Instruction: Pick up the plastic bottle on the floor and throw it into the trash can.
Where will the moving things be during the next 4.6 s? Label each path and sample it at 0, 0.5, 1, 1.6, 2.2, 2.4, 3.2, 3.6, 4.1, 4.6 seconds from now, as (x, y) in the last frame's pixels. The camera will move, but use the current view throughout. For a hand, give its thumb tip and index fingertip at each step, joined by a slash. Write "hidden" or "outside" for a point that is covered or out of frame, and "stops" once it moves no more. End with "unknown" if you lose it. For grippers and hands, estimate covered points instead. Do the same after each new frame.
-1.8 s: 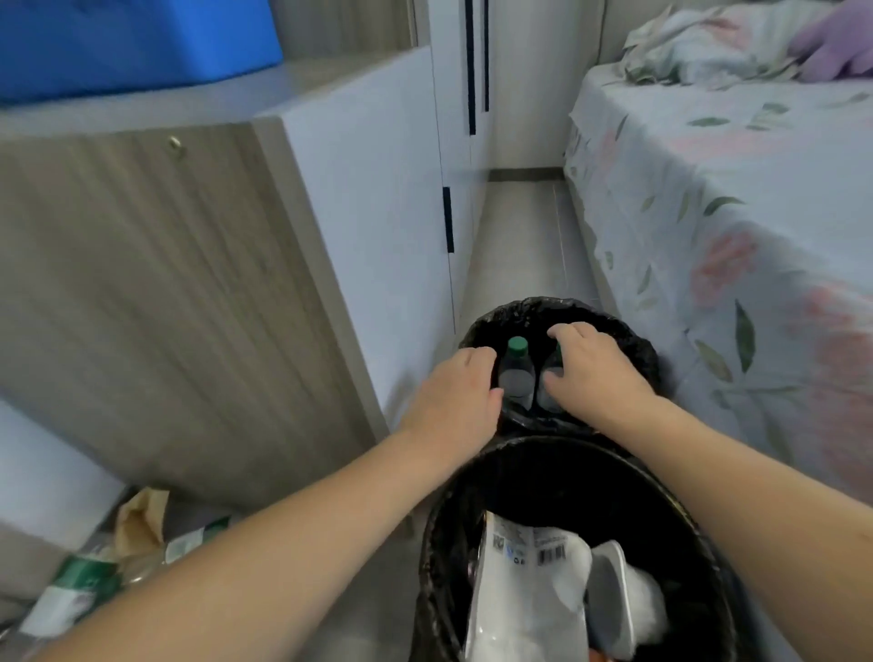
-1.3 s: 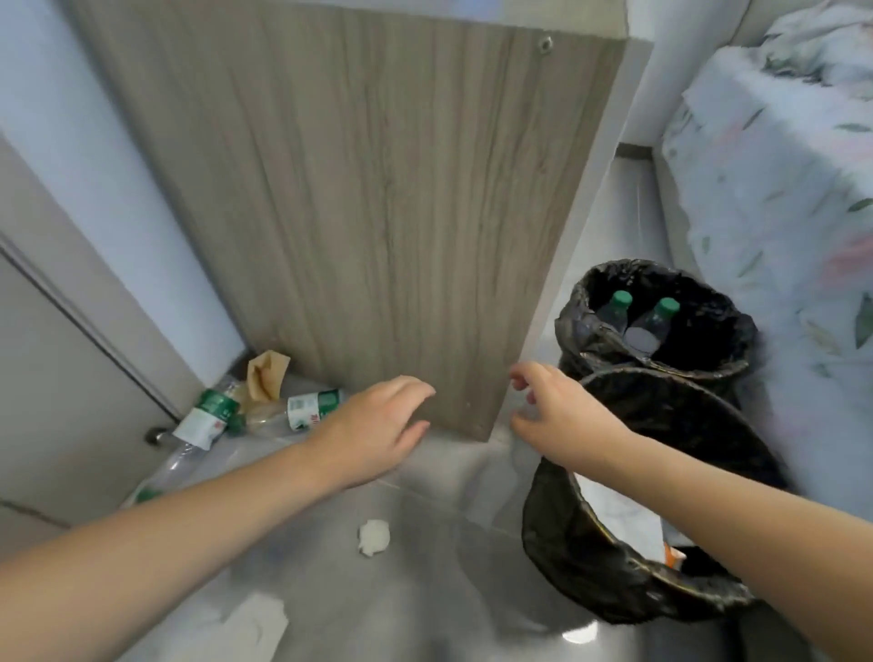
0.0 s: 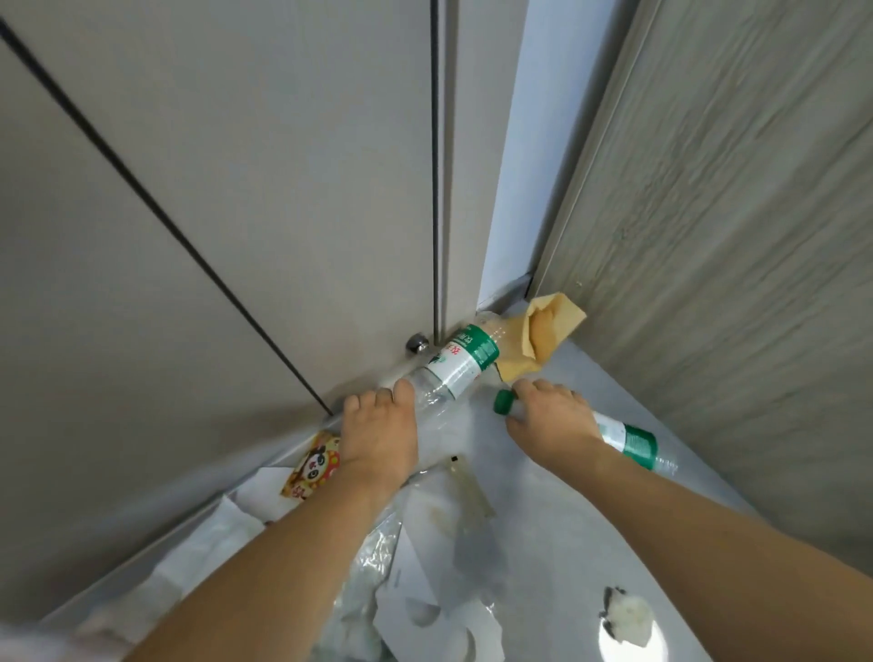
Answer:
green-capped plastic bottle: (453, 366) (564, 435) hidden hidden outside outside outside stops
green-capped plastic bottle: (607, 433) (705, 515) outside outside outside outside outside stops
left hand: (400, 425)/(399, 395) (680, 339)/(621, 320) unknown
right hand: (513, 410)/(518, 394) (723, 452)/(762, 448) unknown

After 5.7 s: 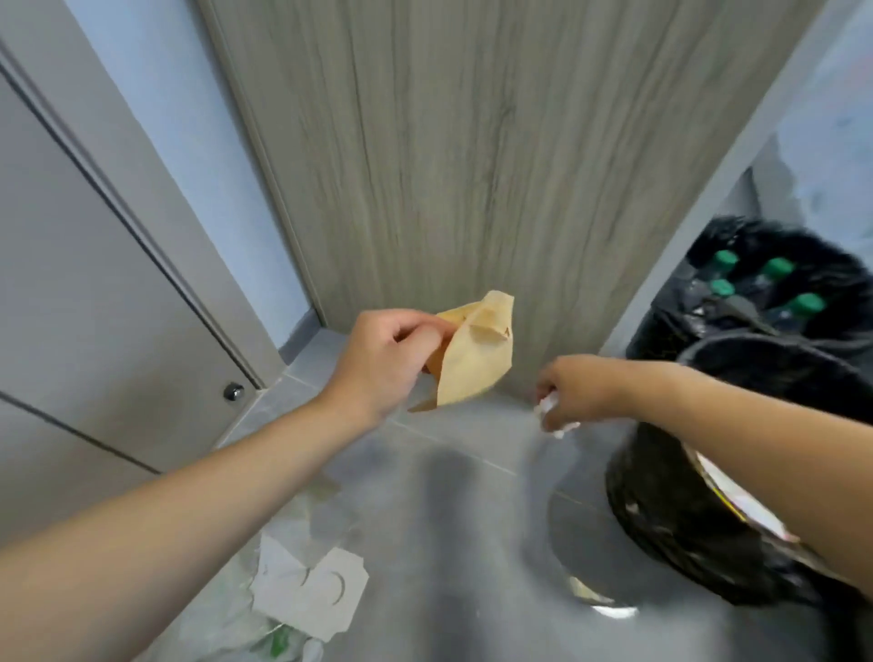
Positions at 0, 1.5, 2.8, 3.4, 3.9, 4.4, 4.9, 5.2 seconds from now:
crumpled brown paper: (473, 349) (792, 438) stops
yellow snack wrapper: hidden hidden (170, 521) (208, 468) (502, 316) (798, 433) (749, 485) (749, 485)
frosted plastic pouch: hidden hidden (287, 507) (334, 489) (609, 361) (869, 462) (825, 448) (825, 448)
left hand: (433, 334)/(465, 337) (613, 344)/(611, 357) (236, 512)/(214, 506) (181, 441)/(184, 456) (449, 281)/(463, 286) (757, 373)/(777, 386) (702, 320)/(692, 310) (497, 378)/(490, 372)
right hand: (542, 430)/(534, 410) (700, 377)/(673, 360) (321, 515)/(330, 509) (354, 468)/(359, 472) (624, 322)/(620, 331) (845, 452)/(842, 453) (775, 372)/(755, 340) (566, 405)/(545, 372)

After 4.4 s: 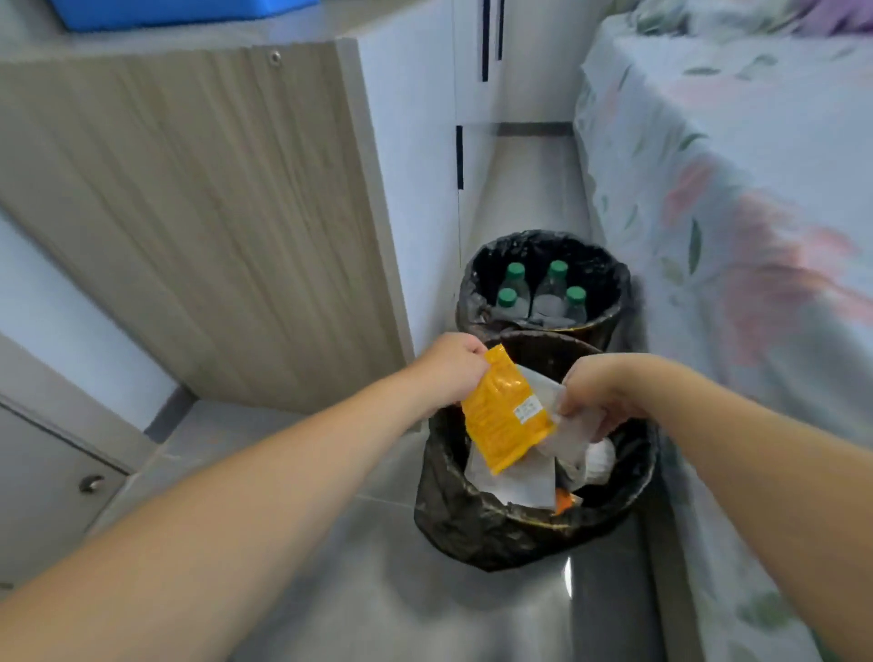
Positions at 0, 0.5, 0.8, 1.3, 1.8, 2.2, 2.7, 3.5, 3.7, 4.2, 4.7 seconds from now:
yellow snack wrapper: (506, 410) (484, 459) stops
frosted plastic pouch: (566, 420) (541, 420) stops
white rectangular card: (124, 621) (124, 621) (124, 621) (124, 621) (152, 598) (156, 582) (190, 440) (536, 489) stops
small clear wrapper: (237, 523) (237, 523) (237, 523) (237, 523) (247, 513) (261, 517) (292, 411) (532, 434) (532, 434) hidden hidden
clear plastic bag: hidden hidden hidden hidden hidden hidden (102, 610) (102, 610) (102, 610) (102, 610) (123, 605)
left hand: (478, 367)/(492, 375) (418, 335)/(426, 326) (280, 418)/(285, 413) (67, 590)/(82, 584) (153, 595)/(118, 613) (130, 589)/(122, 587) (144, 444)/(148, 439) (434, 360)/(453, 371) (349, 371)/(358, 377) (77, 531)/(92, 531) (47, 655)/(49, 659)
right hand: (568, 416)/(570, 417) (489, 364)/(485, 340) (337, 429)/(334, 403) (189, 524)/(196, 495) (202, 542)/(240, 507) (232, 533)/(251, 516) (290, 422)/(282, 429) (524, 358)/(530, 363) (417, 385)/(426, 390) (166, 529)/(193, 513) (141, 600)/(166, 572)

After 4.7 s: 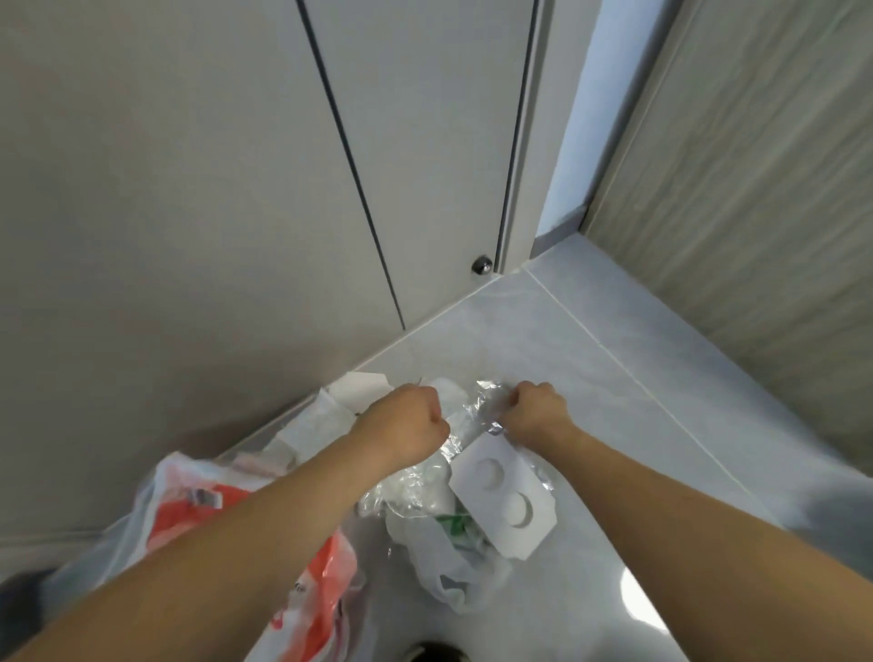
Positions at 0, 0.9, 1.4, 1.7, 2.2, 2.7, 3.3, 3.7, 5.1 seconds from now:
white cardboard insert with two holes: (502, 494) (533, 412) outside outside outside outside hidden hidden hidden
clear plastic bag: (484, 412) (642, 378) outside outside outside outside outside hidden hidden
white paper napkin: (416, 486) (416, 486) (416, 486) (416, 486) (416, 486) (416, 486) (416, 486) (416, 486) (451, 438)
transparent plastic film: hidden hidden hidden hidden hidden hidden hidden (465, 459) (565, 419)
left hand: (441, 422)/(433, 421) (503, 383)/(502, 375) outside outside outside outside (726, 394)/(704, 365) (419, 445)/(427, 415) (414, 395)/(431, 394)
right hand: (496, 418)/(512, 403) (686, 353)/(684, 365) outside outside outside outside (858, 465)/(822, 417) (523, 476)/(527, 441) (612, 412)/(586, 405)

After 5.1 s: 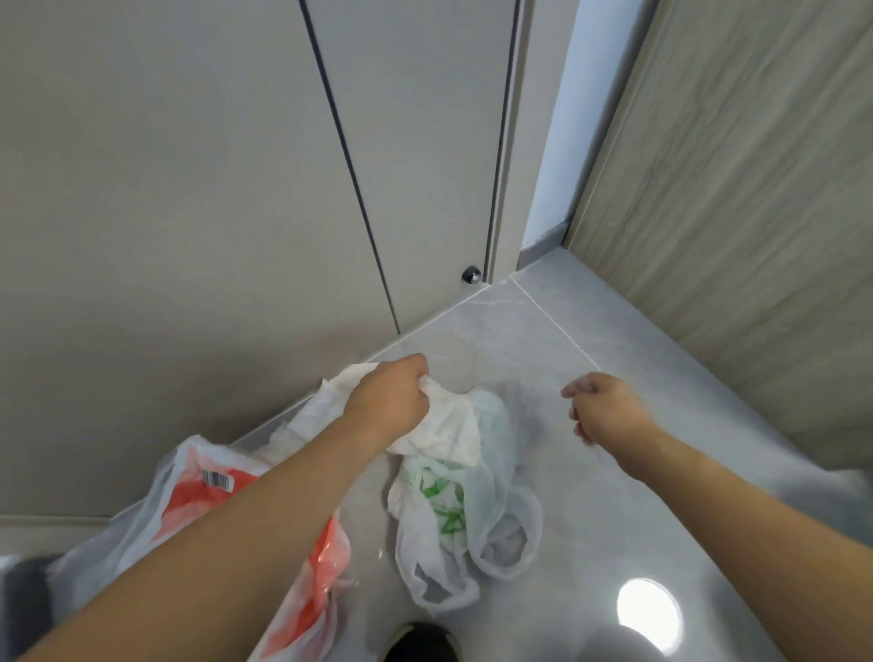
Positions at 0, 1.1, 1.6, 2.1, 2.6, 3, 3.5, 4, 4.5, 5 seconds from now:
white paper napkin: (439, 426) outside outside outside outside outside outside outside outside hidden
transparent plastic film: (543, 410) outside outside hidden hidden hidden hidden hidden outside hidden
white plastic wrapper: (311, 416) (311, 416) (311, 416) (311, 416) (311, 416) (326, 414) (327, 402) (397, 361) outside outside
white cardboard insert with one hole: (355, 375) (355, 375) (355, 375) (355, 375) (355, 375) (355, 375) (355, 383) (501, 336) outside hidden
left hand: (406, 388)/(422, 387) outside outside outside (360, 393)/(360, 380) (353, 467)/(324, 414) (361, 460)/(321, 407) (397, 371)/(401, 351) outside outside
right hand: (586, 405)/(563, 398) outside outside outside (471, 413)/(466, 374) (429, 400)/(428, 380) (379, 393)/(374, 389) (532, 327)/(525, 329) outside outside

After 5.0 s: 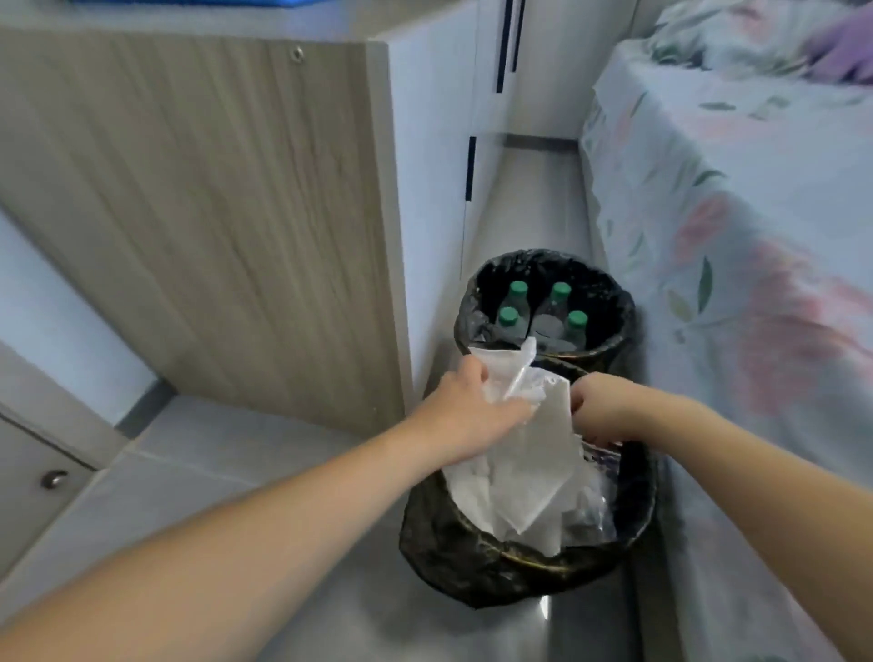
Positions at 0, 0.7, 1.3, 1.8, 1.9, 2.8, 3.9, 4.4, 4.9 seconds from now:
white plastic wrapper: (529, 444) (532, 468) (469, 409) hidden hidden hidden hidden hidden hidden
white plastic bag with green print: outside outside outside outside outside (98, 555) (529, 483) (520, 482) (511, 488)
small white tissue scrap: hidden hidden hidden outside outside outside (512, 456) hidden hidden
left hand: (531, 397)/(492, 374) (539, 463)/(490, 427) (154, 420)/(141, 416) outside outside outside (497, 457)/(505, 460) (489, 416)/(503, 401) (479, 436)/(477, 440)
right hand: (579, 426)/(575, 439) (566, 407)/(552, 400) (247, 420)/(249, 387) outside outside (125, 496)/(117, 481) (540, 492)/(526, 464) (523, 514)/(513, 457) (516, 507)/(510, 447)

